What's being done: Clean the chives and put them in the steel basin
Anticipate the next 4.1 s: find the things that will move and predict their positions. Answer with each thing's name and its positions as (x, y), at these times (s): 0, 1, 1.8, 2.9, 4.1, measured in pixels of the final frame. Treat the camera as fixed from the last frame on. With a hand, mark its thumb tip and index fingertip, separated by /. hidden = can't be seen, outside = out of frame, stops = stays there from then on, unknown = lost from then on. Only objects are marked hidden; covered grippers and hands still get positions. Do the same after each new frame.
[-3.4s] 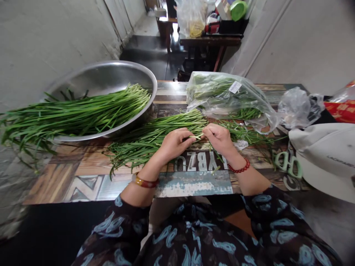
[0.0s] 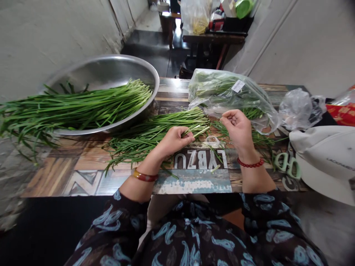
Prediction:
bunch of green chives: (156, 146) (156, 147) (148, 142) (152, 146) (150, 144)
left hand: (195, 139)/(191, 142) (199, 138)/(189, 145) (183, 118)/(182, 124) (198, 134)/(194, 138) (188, 122)/(189, 128)
right hand: (222, 117)/(223, 117) (202, 130)/(203, 134) (203, 131)/(200, 132) (202, 134)/(201, 137) (207, 127)/(207, 131)

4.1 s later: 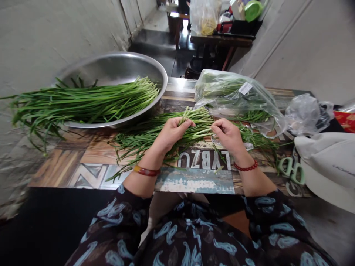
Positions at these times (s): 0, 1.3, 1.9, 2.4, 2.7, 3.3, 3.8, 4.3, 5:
left hand: (195, 121)/(195, 127) (198, 138)/(191, 142) (200, 137)/(194, 140) (198, 135)/(194, 139) (199, 135)/(196, 138) (204, 141)/(198, 144) (201, 137)/(197, 139) (197, 125)/(194, 134) (203, 139)/(197, 142)
right hand: (212, 127)/(212, 131) (210, 131)/(210, 133) (213, 128)/(212, 129) (212, 133)/(212, 140) (210, 138)/(212, 143) (212, 130)/(212, 135) (211, 134)/(210, 133) (205, 150)/(208, 149) (215, 126)/(211, 133)

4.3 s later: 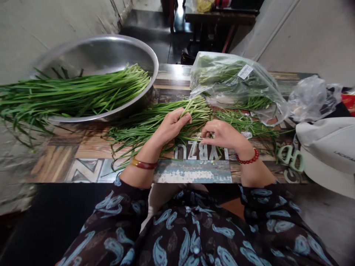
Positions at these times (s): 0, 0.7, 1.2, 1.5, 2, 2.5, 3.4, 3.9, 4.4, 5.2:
left hand: (191, 115)/(188, 125) (199, 130)/(192, 133) (198, 128)/(192, 132) (197, 127)/(189, 132) (198, 126)/(191, 132) (197, 123)/(190, 131) (189, 113)/(188, 116) (188, 112)/(186, 115) (199, 126)/(191, 133) (195, 128)/(190, 132)
right hand: (201, 141)/(204, 139) (210, 116)/(206, 123) (204, 121)/(206, 125) (221, 107)/(219, 113) (209, 119)/(211, 124) (215, 111)/(213, 123) (204, 120)/(204, 120) (214, 111)/(213, 117) (200, 121)/(202, 123) (216, 113)/(208, 111)

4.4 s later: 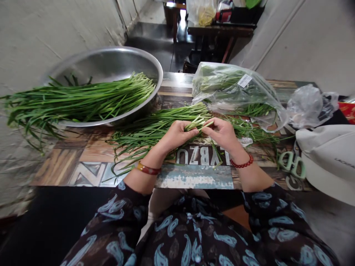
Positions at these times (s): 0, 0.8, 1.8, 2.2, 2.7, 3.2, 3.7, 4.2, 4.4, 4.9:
bunch of green chives: (158, 140) (158, 140) (160, 139) (161, 140) (155, 137) (157, 139) (158, 140) (160, 140) (157, 140) (169, 138)
left hand: (201, 131)/(194, 138) (197, 133)/(193, 137) (196, 130)/(190, 135) (198, 130)/(190, 136) (192, 116)/(187, 122) (199, 129)/(198, 129) (198, 129)/(192, 135) (200, 134)/(192, 139) (199, 129)/(194, 134) (178, 106)/(179, 115)
right hand: (202, 127)/(204, 129) (217, 120)/(210, 118) (216, 118)/(216, 121) (207, 123)/(207, 128) (209, 123)/(207, 125) (207, 123)/(207, 131) (208, 122)/(207, 125) (205, 124)/(205, 132) (216, 115)/(211, 123) (194, 140)/(188, 129)

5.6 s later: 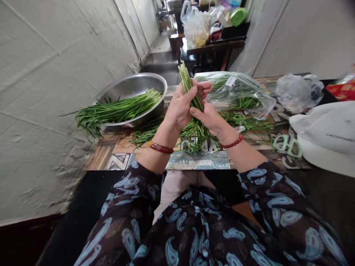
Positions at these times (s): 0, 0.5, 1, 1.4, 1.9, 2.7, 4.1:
bunch of green chives: (197, 115) (169, 119) (179, 123) (163, 124) (67, 58) (124, 109) hidden
left hand: (196, 79)/(196, 82) (142, 96)/(141, 99) (158, 94)/(157, 101) (130, 89)/(131, 98) (82, 25)/(71, 32) (149, 101)/(147, 93) (186, 115)/(189, 117)
right hand: (191, 107)/(185, 104) (219, 124)/(218, 125) (192, 123)/(191, 105) (199, 133)/(200, 139) (206, 114)/(205, 121) (202, 121)/(201, 125) (204, 117)/(204, 118)

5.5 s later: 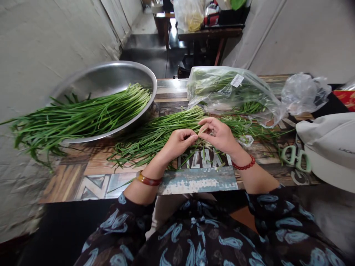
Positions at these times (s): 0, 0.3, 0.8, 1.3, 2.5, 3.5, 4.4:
few green chive stalks: (162, 150) (160, 149) (161, 150) (160, 149) (154, 144) (157, 146) (161, 147)
left hand: (199, 137)/(195, 145) (195, 135)/(194, 140) (195, 138)/(195, 142) (195, 135)/(195, 140) (176, 116)/(178, 123) (188, 127)/(189, 128) (193, 133)/(191, 138)
right hand: (199, 135)/(198, 125) (209, 132)/(206, 133) (199, 136)/(200, 132) (199, 132)/(200, 133) (206, 146)/(212, 151) (206, 126)/(206, 126) (203, 130)/(206, 113)

